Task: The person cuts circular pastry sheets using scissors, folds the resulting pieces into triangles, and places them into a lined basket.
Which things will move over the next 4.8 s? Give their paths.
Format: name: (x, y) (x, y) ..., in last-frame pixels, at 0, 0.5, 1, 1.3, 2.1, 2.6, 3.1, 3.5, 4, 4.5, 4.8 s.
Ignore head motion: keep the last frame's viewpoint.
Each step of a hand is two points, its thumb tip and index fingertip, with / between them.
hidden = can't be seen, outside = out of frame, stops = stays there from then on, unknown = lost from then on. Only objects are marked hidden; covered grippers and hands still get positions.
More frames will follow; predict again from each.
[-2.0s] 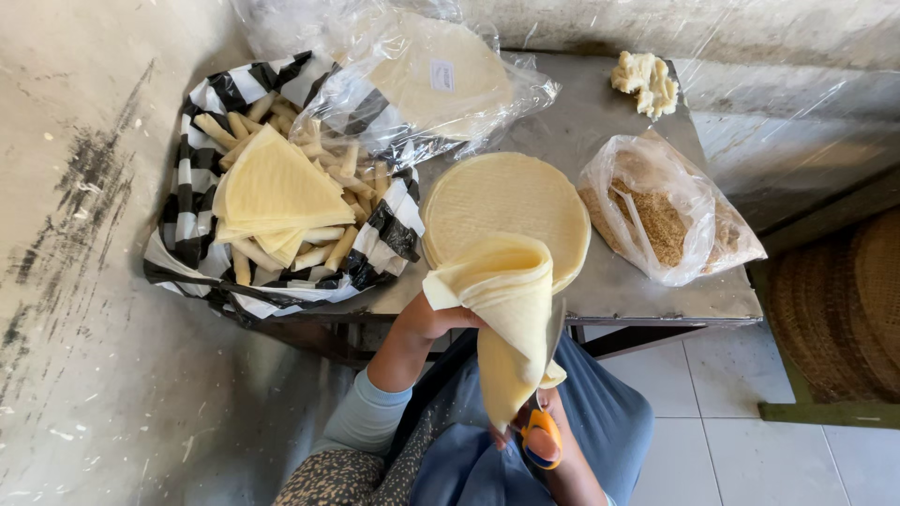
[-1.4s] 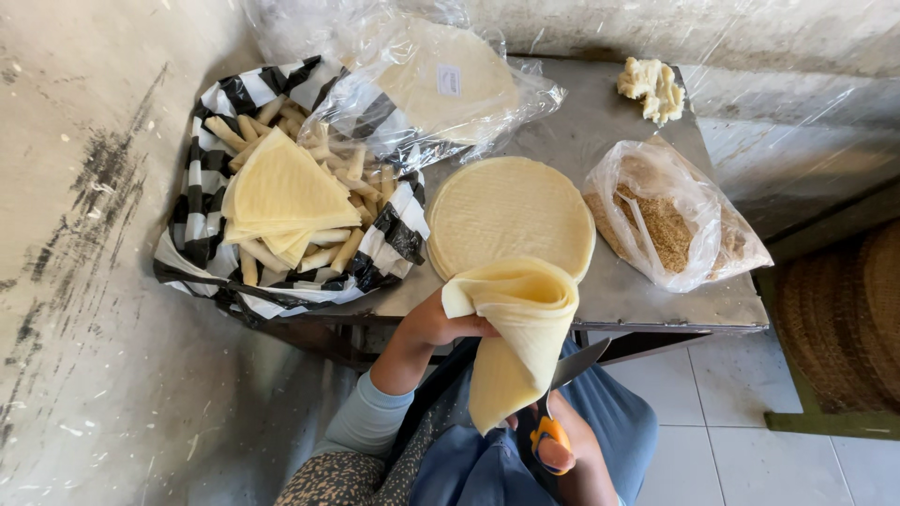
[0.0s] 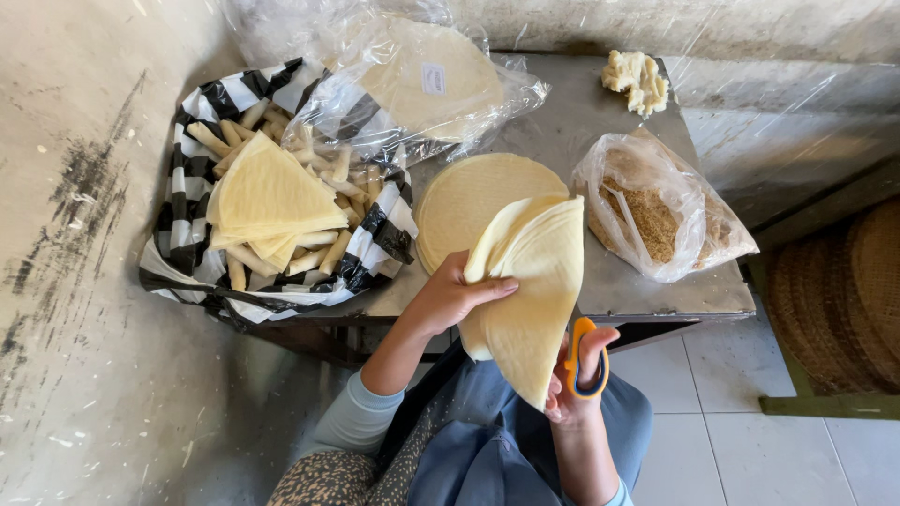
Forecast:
orange and blue handled scissors: (581, 342) (585, 341) (596, 308) (598, 299) (612, 330) (618, 337) (634, 342) (638, 339) (522, 364) (520, 319) (512, 309)
folded half-round pastry sheets: (527, 292) (541, 292) (542, 264) (499, 266) (501, 268) (487, 267) stops
wedge of pale pastry sheets: hidden hidden hidden hidden hidden (492, 253) (500, 248) (482, 252) (463, 168) (488, 160) (471, 194)
left hand: (513, 285)/(519, 273) (524, 279)/(529, 264) (521, 254)/(525, 237) (494, 246)/(482, 214) (462, 326)/(488, 311) (476, 290)/(492, 281) (478, 282)/(481, 278) (444, 261)/(443, 257) (432, 125)/(435, 134) (472, 105)/(471, 103) (444, 161)/(451, 157)
right hand: (619, 337)/(538, 359) (628, 338)/(561, 363) (644, 309)/(566, 329) (638, 313)/(575, 330) (639, 358)/(575, 358) (639, 362)/(580, 359) (653, 370)/(591, 365) (652, 366)/(590, 360) (576, 376)/(500, 421) (561, 321)/(490, 370) (547, 310)/(484, 359)

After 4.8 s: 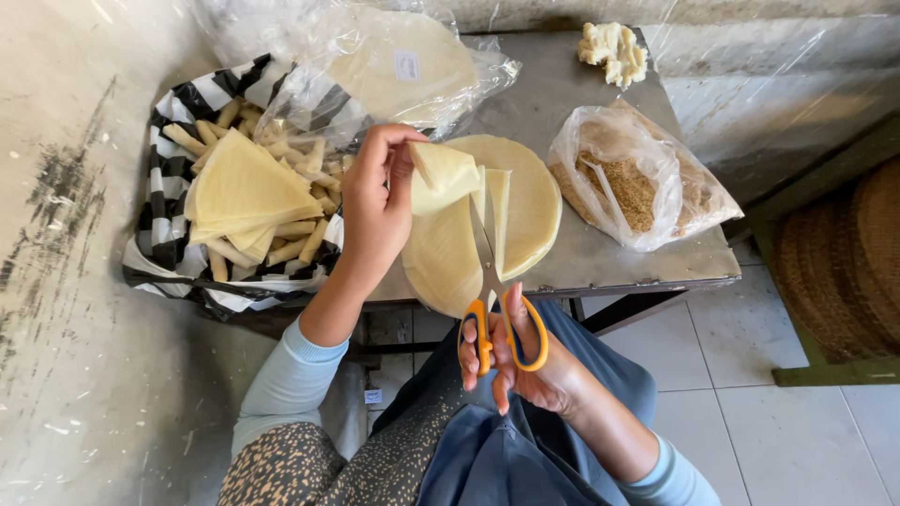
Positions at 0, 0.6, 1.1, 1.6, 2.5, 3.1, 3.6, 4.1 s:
orange and blue handled scissors: (494, 288) (481, 258) (489, 251) (482, 241) (481, 246) (499, 250) (506, 255) (537, 246)
wedge of pale pastry sheets: (442, 176) (441, 186) (429, 181) (418, 175) (396, 173) (392, 167) (384, 190) (412, 189)
left hand: (412, 144)/(418, 139) (408, 165)/(424, 151) (393, 171)/(411, 147) (387, 153)/(399, 139) (353, 139)/(353, 123) (340, 134)/(340, 123) (347, 126)/(353, 115) (386, 133)/(401, 123)
right hand: (526, 286)/(470, 339) (504, 250)/(460, 307) (509, 245)/(484, 297) (500, 232)/(466, 292) (498, 240)/(472, 298) (527, 243)/(484, 300) (542, 245)/(502, 306) (586, 238)/(512, 286)

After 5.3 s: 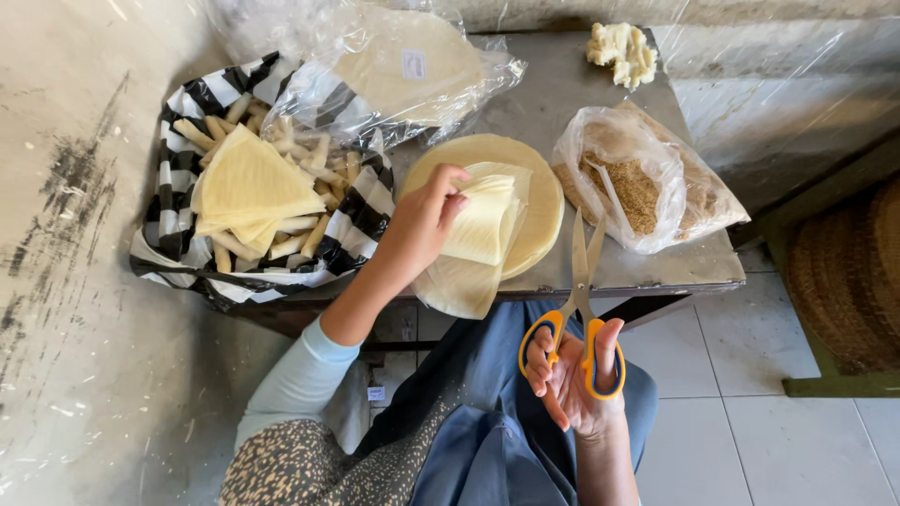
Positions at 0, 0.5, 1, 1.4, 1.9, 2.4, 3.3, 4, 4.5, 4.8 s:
orange and blue handled scissors: (578, 304) (579, 309) (575, 313) (574, 316) (574, 317) (563, 338) (491, 347) (488, 332) (501, 327) (501, 326)
wedge of pale pastry sheets: (480, 218) (481, 227) (474, 231) (473, 230) (474, 230) (480, 213) (468, 185) (449, 175) (463, 202) (462, 212)
left hand: (463, 201)/(461, 179) (475, 206)/(473, 189) (483, 224)/(476, 189) (477, 231)/(478, 195) (480, 230)/(479, 197) (483, 210)/(483, 191) (437, 189)/(468, 175) (423, 179)/(443, 161) (430, 200)/(443, 175) (427, 212)/(437, 180)
right hand: (626, 323)/(548, 347) (625, 331)/(547, 351) (616, 334)/(540, 354) (612, 339)/(536, 357) (608, 338)/(535, 356) (594, 373)/(518, 373) (527, 398)/(458, 402) (535, 373)/(458, 395) (544, 370)/(452, 372) (552, 377)/(457, 377)

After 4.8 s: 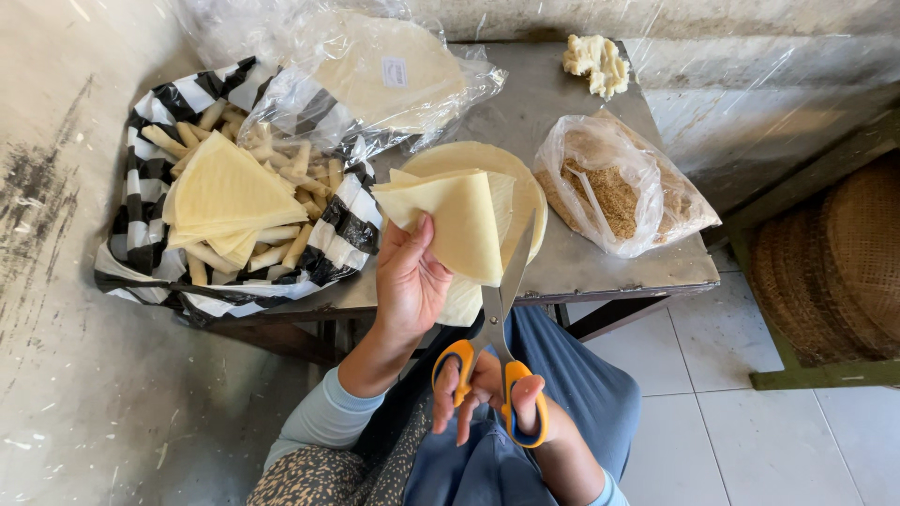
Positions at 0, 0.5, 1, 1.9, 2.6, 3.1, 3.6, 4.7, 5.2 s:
orange and blue handled scissors: (494, 335) (478, 348) (483, 337) (486, 329) (460, 327) (456, 325) (548, 225) (535, 230) (535, 230)
wedge of pale pastry sheets: (453, 219) (441, 238) (447, 250) (449, 255) (443, 259) (443, 263) (445, 257) (447, 297) (467, 284)
left hand: (418, 220)/(427, 187) (411, 233)/(420, 201) (417, 249)/(421, 218) (422, 243)/(428, 219) (423, 268)/(440, 209) (424, 248)/(433, 209) (410, 239)/(418, 204) (409, 263)/(461, 247) (402, 263)/(447, 231)
right hand: (547, 386)/(449, 386) (520, 395)/(459, 395) (520, 379)/(462, 389) (519, 362)/(468, 373) (446, 352)/(451, 360) (453, 360)/(439, 358) (538, 258)/(573, 229) (525, 290)/(505, 274) (486, 259)/(493, 236)

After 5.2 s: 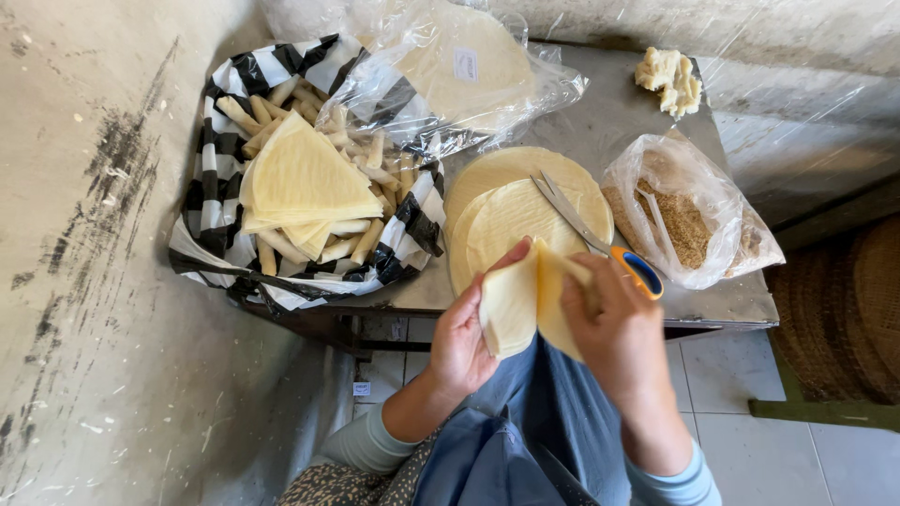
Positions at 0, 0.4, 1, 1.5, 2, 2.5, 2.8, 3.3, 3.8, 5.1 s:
folded half-round pastry sheets: (509, 232) (509, 232) (509, 232) (509, 232) (509, 232) (509, 232) (510, 254) (512, 254) (519, 272) (516, 266)
wedge of pale pastry sheets: (530, 301) (521, 299) (535, 336) (373, 180) (297, 174) stops
left hand: (476, 275)/(524, 247) (459, 339)/(511, 257) (527, 330)/(498, 248) (357, 184)/(344, 147) (284, 181)/(246, 148) (484, 251)/(474, 229) (496, 231)/(474, 200) (497, 224)/(473, 211) (493, 221)/(480, 208) (513, 344)/(503, 284)
right hand: (568, 282)/(578, 260) (510, 342)/(539, 278) (564, 349)/(559, 311) (530, 348)/(532, 303) (581, 327)/(590, 305) (582, 289)/(587, 279) (593, 255)/(610, 235) (583, 269)/(606, 250) (594, 274)/(614, 264) (583, 311)/(607, 287)

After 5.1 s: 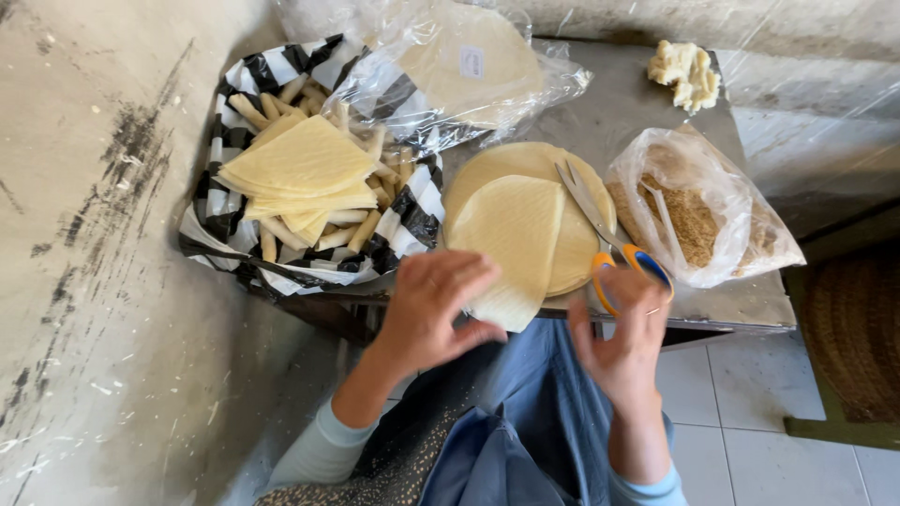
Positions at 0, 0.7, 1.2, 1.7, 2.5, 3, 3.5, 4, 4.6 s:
folded half-round pastry sheets: (506, 249) (500, 243) (503, 262) (511, 298) (579, 360) (587, 372) (551, 348) (530, 290) (582, 195)
left hand: (504, 325)/(492, 265) (479, 293)/(480, 279) (487, 316)/(462, 294) (428, 303)/(505, 311) (542, 345)/(584, 352) (567, 387)/(586, 365) (517, 353)/(542, 333) (503, 297)/(526, 276) (558, 194)/(581, 173)
right hand: (574, 295)/(596, 269) (523, 309)/(514, 273) (536, 295)/(525, 286) (539, 334)/(529, 324) (580, 387)/(599, 361) (580, 400)/(604, 366) (594, 378)/(648, 348) (568, 333)/(616, 281) (626, 281)/(644, 251)

